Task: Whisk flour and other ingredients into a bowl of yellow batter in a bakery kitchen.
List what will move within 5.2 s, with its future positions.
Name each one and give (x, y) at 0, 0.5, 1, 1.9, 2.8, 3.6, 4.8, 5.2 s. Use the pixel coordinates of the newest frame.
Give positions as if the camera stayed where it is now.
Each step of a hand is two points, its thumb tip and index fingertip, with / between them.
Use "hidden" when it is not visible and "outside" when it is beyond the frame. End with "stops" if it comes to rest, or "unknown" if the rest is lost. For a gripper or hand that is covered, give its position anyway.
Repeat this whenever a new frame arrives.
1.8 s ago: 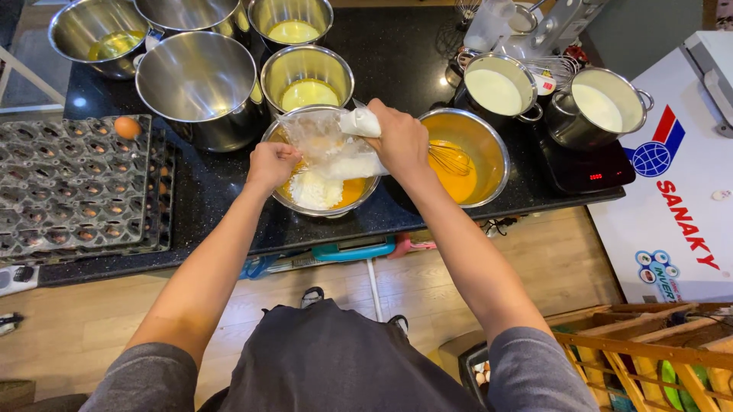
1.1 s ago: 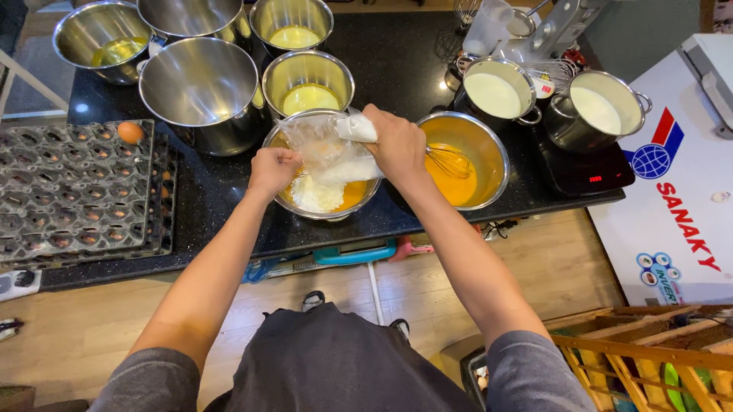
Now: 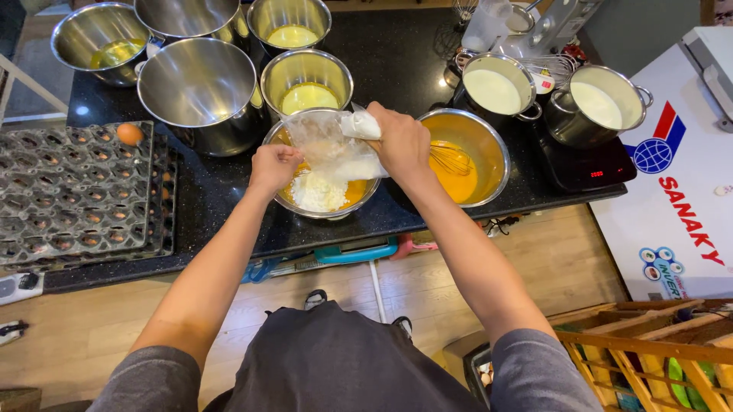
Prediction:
clear plastic flour bag: (334, 144) (338, 144) (339, 145) (348, 137) (408, 115) (394, 85) (530, 114) (568, 152)
large steel bowl of batter with red-tipped whisk: (322, 165) (322, 165) (322, 165) (322, 165) (320, 177) outside (57, 144) (57, 144)
left hand: (301, 156)/(298, 154) (302, 157)/(298, 154) (302, 156)/(299, 152) (288, 146)/(283, 140) (290, 216)/(285, 205) (36, 244)/(17, 236) (396, 186)/(382, 182) (412, 180)/(405, 180)
right hand: (358, 132)/(372, 121) (361, 130)/(376, 119) (362, 130)/(379, 121) (376, 124)/(391, 114) (450, 136)/(462, 131) (436, 97)/(445, 90) (571, 151)/(574, 150) (611, 182)/(614, 180)

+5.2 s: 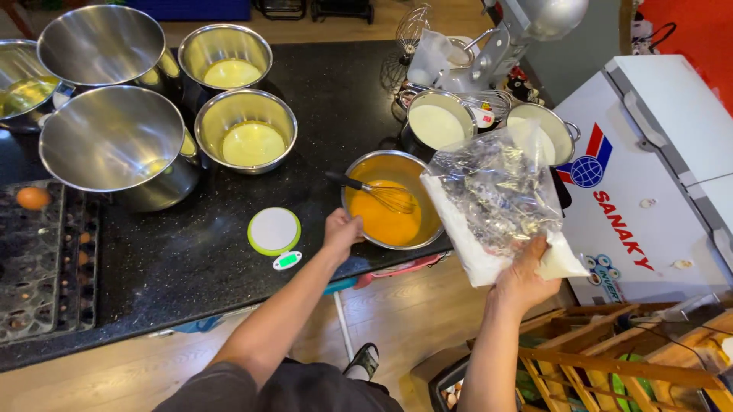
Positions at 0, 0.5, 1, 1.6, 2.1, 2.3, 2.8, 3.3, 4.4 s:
clear plastic flour bag: (500, 204) (420, 173) (381, 177) (379, 180) (356, 179) (357, 185) (354, 177) (329, 181) (268, 223)
steel bowl of batter with black-handled whisk: (393, 200) (283, 211) (265, 218) stops
left hand: (361, 220)/(353, 221) (252, 246)/(246, 244) (237, 258)/(228, 257) (225, 250)/(224, 258) (315, 284)/(301, 257) (315, 285)/(301, 254) (327, 306)/(326, 280) (223, 208)/(205, 187) (220, 232)/(211, 214)
right hand: (539, 236)/(543, 232) (467, 196)/(467, 193) (431, 193)/(431, 191) (426, 197)/(426, 193) (407, 194)/(408, 192) (409, 197)/(411, 194) (404, 193)/(402, 192) (374, 188)/(376, 185) (274, 226)/(292, 195)

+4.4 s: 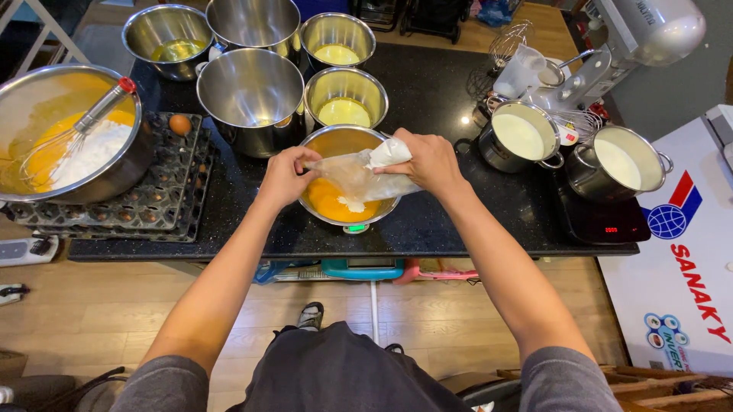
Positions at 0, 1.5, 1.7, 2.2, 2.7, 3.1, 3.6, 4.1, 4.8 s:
clear plastic flour bag: (364, 172) (367, 160) (366, 161) (360, 159) (366, 158) (367, 153) (367, 149) (367, 149) (368, 143)
left hand: (318, 175)/(316, 157) (318, 170)/(313, 166) (319, 174)/(315, 173) (318, 179)/(316, 180) (319, 176)/(316, 178) (319, 172)/(315, 173) stops
right hand: (375, 169)/(395, 146) (390, 150)/(414, 135) (385, 150)/(410, 133) (373, 148)/(402, 126) (380, 147)/(411, 126) (384, 144)/(419, 122) (385, 139)/(422, 118) (388, 138)/(425, 120) (386, 129)/(422, 113)

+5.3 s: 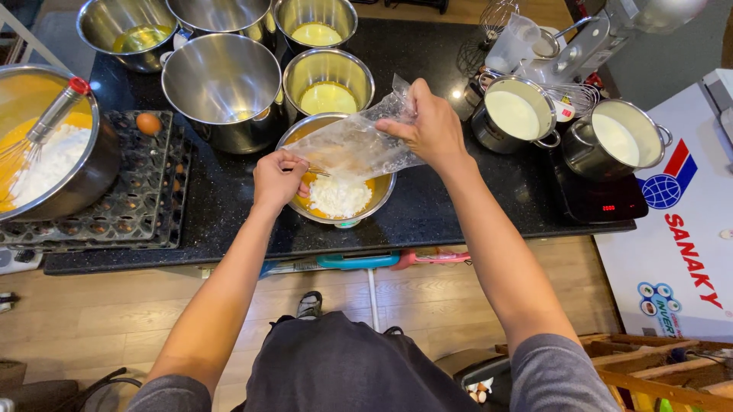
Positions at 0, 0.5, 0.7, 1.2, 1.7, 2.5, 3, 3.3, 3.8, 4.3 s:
clear plastic flour bag: (355, 137) (382, 138) (392, 137) (368, 143) (401, 134) (449, 163) (527, 316) outside (502, 396) (494, 395)
left hand: (306, 162)/(303, 165) (311, 159)/(307, 152) (320, 163)/(315, 151) (313, 158)/(298, 140) (280, 169)/(276, 161) (328, 188)/(323, 179) (451, 258)/(448, 251) (508, 322)/(506, 315) (519, 354)/(514, 352) (490, 355)/(487, 350)
right hand: (377, 125)/(416, 106) (410, 114)/(436, 106) (431, 115)/(444, 112) (396, 126)/(434, 122) (465, 115)/(457, 123) (523, 197)/(491, 188) (556, 382)/(535, 357) outside (505, 402)/outside (474, 393)/(487, 396)

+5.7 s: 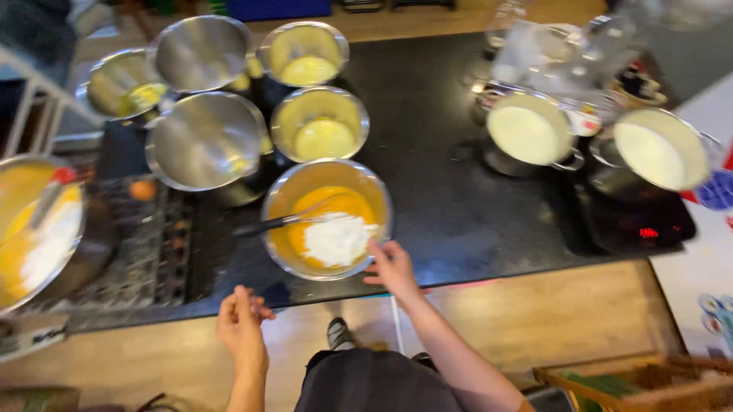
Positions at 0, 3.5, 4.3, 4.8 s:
large steel bowl of batter with red-tipped whisk: (40, 238) (303, 245) (313, 248) (319, 246)
small green and white kitchen scale: hidden (560, 216) (536, 230) (544, 219)
left hand: (238, 291)/(250, 294) (265, 292)/(268, 279) (268, 281)/(280, 268) (267, 279)/(280, 268)
right hand: (372, 245)/(371, 251) (573, 205)/(556, 201) (524, 228)/(543, 195) (541, 226)/(547, 188)

